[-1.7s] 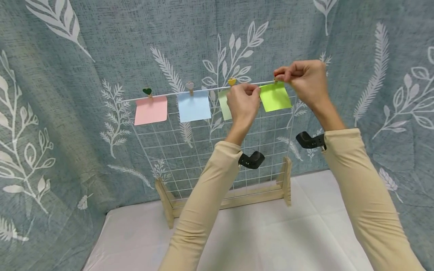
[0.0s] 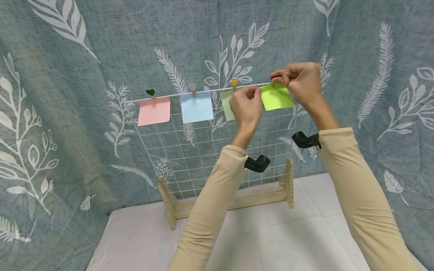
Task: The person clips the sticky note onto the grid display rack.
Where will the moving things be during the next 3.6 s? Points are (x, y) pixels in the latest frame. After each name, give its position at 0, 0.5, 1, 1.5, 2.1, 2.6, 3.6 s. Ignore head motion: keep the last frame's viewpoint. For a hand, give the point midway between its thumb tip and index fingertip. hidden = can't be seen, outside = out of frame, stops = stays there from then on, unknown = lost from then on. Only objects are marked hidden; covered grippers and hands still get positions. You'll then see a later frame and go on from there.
left hand: (249, 89) (249, 88) (251, 92) (253, 103) (253, 114) (246, 124) (227, 161)
right hand: (272, 83) (268, 82) (264, 83) (269, 85) (270, 101) (266, 117) (252, 160)

